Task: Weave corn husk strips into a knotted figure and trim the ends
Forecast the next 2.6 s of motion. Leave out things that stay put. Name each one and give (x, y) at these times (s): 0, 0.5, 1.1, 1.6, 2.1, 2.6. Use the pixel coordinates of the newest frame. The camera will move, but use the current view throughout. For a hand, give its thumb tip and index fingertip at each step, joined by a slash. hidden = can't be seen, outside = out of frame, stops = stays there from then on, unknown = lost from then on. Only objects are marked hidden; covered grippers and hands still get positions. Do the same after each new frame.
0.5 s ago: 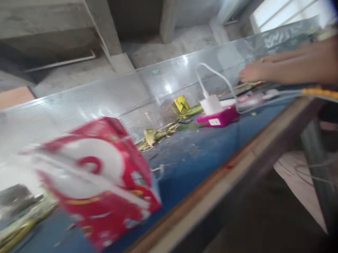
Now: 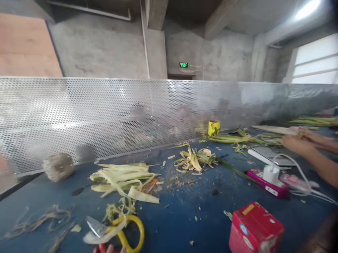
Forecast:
knotted corn husk figure: hidden outside (85, 245) outside (90, 242) (76, 228)

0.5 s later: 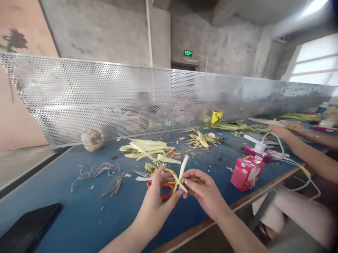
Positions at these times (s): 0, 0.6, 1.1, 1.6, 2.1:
knotted corn husk figure: (180, 180) (155, 168) (160, 176) (156, 169) (139, 167)
left hand: (176, 191)/(168, 169) (158, 171)/(147, 152) (161, 179)/(157, 160) (157, 173)/(155, 159) (139, 169)/(135, 157)
right hand: (184, 180)/(184, 179) (169, 174)/(167, 166) unknown

